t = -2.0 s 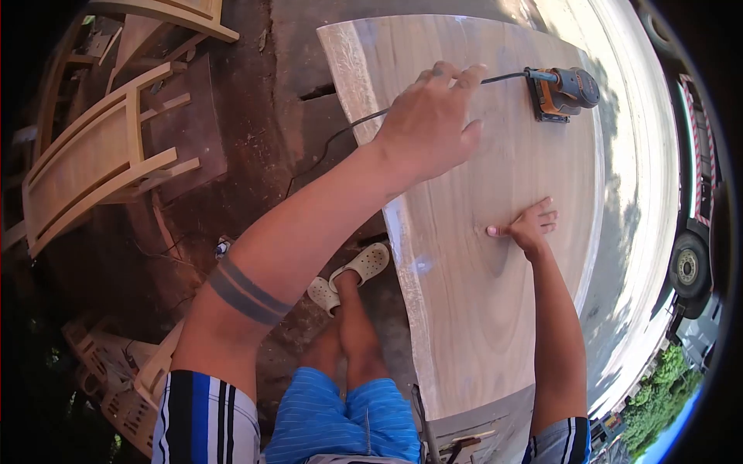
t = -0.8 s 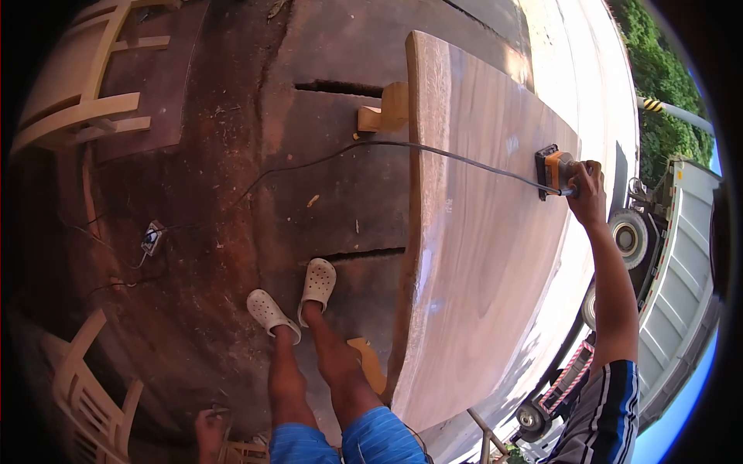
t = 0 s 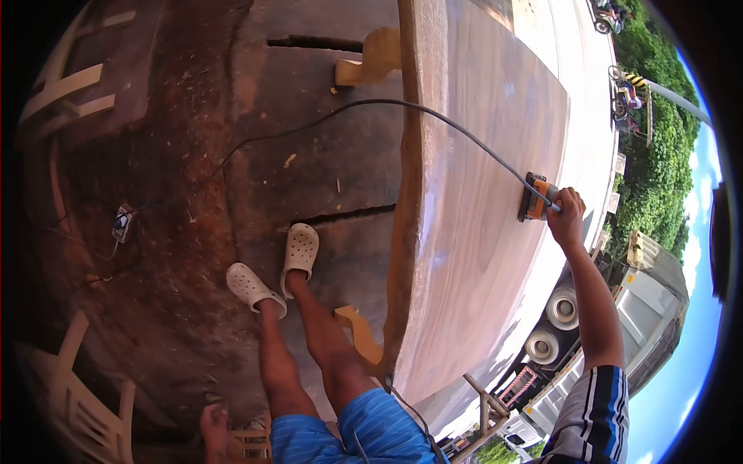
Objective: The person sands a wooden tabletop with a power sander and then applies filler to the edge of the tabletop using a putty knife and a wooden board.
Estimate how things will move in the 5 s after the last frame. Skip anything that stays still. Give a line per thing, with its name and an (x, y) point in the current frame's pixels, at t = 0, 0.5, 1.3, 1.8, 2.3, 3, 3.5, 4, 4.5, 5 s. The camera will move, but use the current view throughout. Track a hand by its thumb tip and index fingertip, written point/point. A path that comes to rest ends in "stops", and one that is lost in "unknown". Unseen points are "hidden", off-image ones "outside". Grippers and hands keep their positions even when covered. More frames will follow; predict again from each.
left hand: (224, 411)/(221, 407) (219, 394)/(214, 388) (269, 359)/(261, 340) (394, 287)/(417, 237) (400, 286)/(422, 238) (412, 277)/(410, 229) (403, 258)/(434, 212) (402, 261)/(429, 215) (403, 253)/(429, 205) (365, 275)/(362, 227)
right hand: (555, 207)/(559, 203) (555, 210)/(559, 209) (530, 228)/(561, 233) (509, 231)/(529, 233) (510, 230)/(528, 230) stops

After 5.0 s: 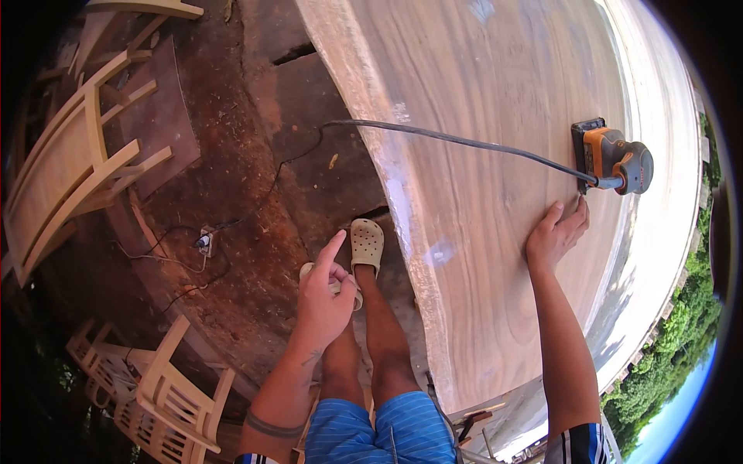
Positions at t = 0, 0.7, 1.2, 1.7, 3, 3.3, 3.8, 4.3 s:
left hand: (350, 278)/(340, 231) (386, 283)/(396, 245) (284, 426)/(285, 423) (277, 431)/(279, 426) (147, 376)/(149, 373) (93, 360)/(94, 358) (46, 312)/(47, 309) (26, 267)/(29, 268)

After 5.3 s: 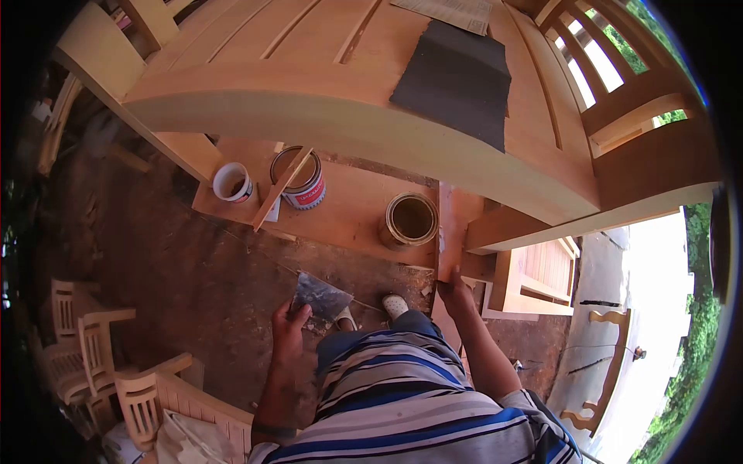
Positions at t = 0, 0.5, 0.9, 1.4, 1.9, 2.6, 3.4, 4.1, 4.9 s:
flat metal putty knife: (320, 299) (302, 287) (282, 228) (285, 224) (279, 220) (431, 316) (559, 386) (609, 402) (618, 398)
filler-stained wooden board: (450, 230) (447, 240) (444, 270) (438, 292) (443, 295) (471, 389) outside (592, 455) (622, 407)
white tube with black cap: (273, 210) (273, 210) (273, 205) (274, 199) (271, 194) (447, 300) (574, 372) (611, 396) (619, 392)
left hand: (306, 305)/(308, 303) (296, 285)/(294, 272) (278, 215)/(269, 202) (282, 211)/(278, 197) (285, 201)/(283, 189) (389, 297)/(394, 286) (565, 381)/(566, 375) (610, 398)/(609, 396) (618, 396)/(616, 394)
right hand: (451, 271)/(443, 274) (453, 272)/(441, 273) (449, 311)/(442, 314) (434, 331)/(428, 332) (442, 316)/(429, 316) (456, 407)/(446, 407) outside (579, 462)/(576, 459) (613, 417)/(610, 416)

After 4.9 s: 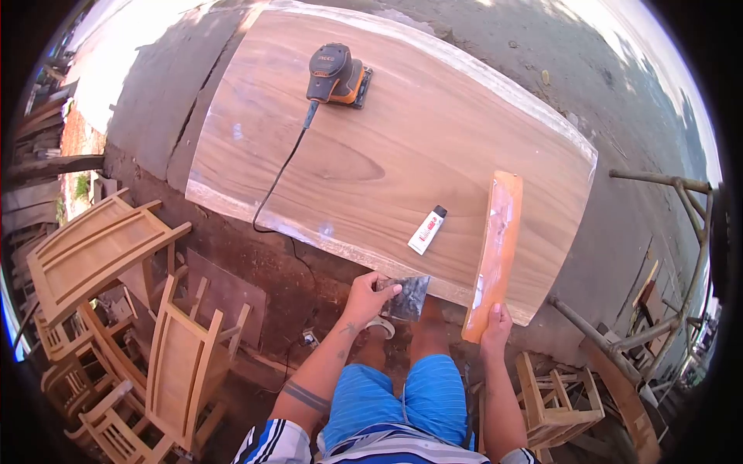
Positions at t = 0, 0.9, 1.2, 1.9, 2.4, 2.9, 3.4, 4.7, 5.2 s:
flat metal putty knife: (405, 297) hidden hidden (270, 239) (276, 240) (279, 242) (287, 248) (287, 285) (276, 239)
filler-stained wooden board: (496, 255) (369, 201) (368, 202) (368, 201) (368, 201) (368, 202) (367, 202) (374, 226) (374, 214)
left hand: (396, 289)/(392, 284) (264, 256)/(271, 236) (265, 248)/(275, 230) (266, 249)/(273, 230) (269, 248)/(280, 231) (273, 251)/(282, 232) (282, 258)/(292, 238) (288, 300)/(287, 275) (270, 251)/(275, 232)
right hand: (497, 303)/(482, 307) (382, 242)/(385, 229) (380, 245)/(388, 226) (382, 248)/(390, 227) (382, 248)/(390, 227) (382, 247)/(390, 227) (381, 247)/(390, 227) (389, 252)/(383, 254) (387, 246)/(389, 241)

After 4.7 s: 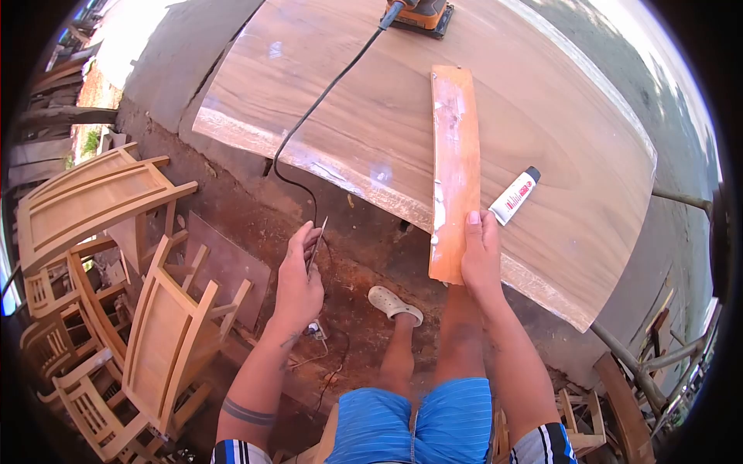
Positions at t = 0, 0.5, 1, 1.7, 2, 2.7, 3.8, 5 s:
flat metal putty knife: (316, 245) (307, 178) (310, 196) (322, 202) (333, 203) (317, 202) (307, 183) (336, 197)
filler-stained wooden board: (455, 173) (453, 161) stops
left hand: (313, 268)/(318, 229) (296, 192)/(307, 169) (306, 191)/(318, 171) (309, 199)/(310, 175) (318, 202)/(313, 179) (308, 198)/(310, 176) (297, 195)/(307, 171) (336, 231)/(343, 197)

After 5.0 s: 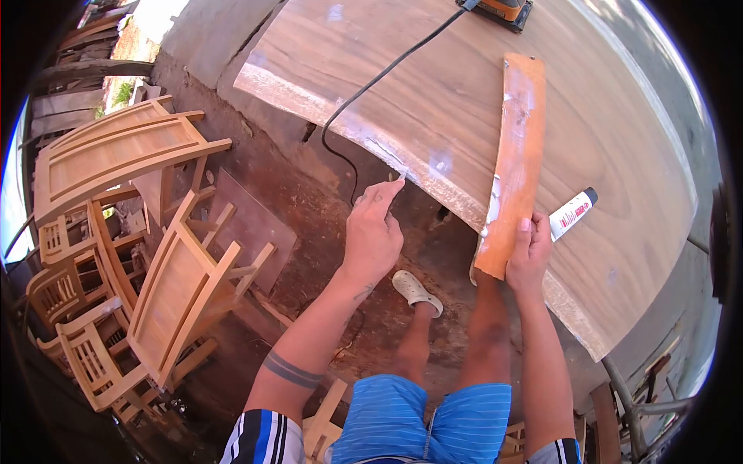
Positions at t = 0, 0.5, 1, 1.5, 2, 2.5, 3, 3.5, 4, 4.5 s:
flat metal putty knife: (391, 180) (403, 191) (354, 179) (378, 185) (390, 184) (395, 245) (424, 262) (356, 168) (356, 158) (357, 148)
filler-stained wooden board: (517, 165) (518, 165) (517, 164) (518, 162) (518, 161) (520, 164) (511, 189) (516, 172) stops
left hand: (385, 217)/(399, 181) (382, 218)/(393, 186) (360, 194)/(359, 165) (362, 180)/(356, 157) (377, 178)/(368, 156) (382, 254)/(380, 222) (417, 298)/(446, 277) (338, 191)/(354, 157) (341, 173)/(355, 145) (344, 170)/(359, 146)
right hand: (527, 218)/(517, 213) (526, 217)/(517, 214) (527, 217)/(518, 213) (527, 216)/(516, 213) (526, 216)/(518, 212) (531, 213)/(519, 217) (524, 231)/(503, 231) (524, 218)/(517, 221) stops

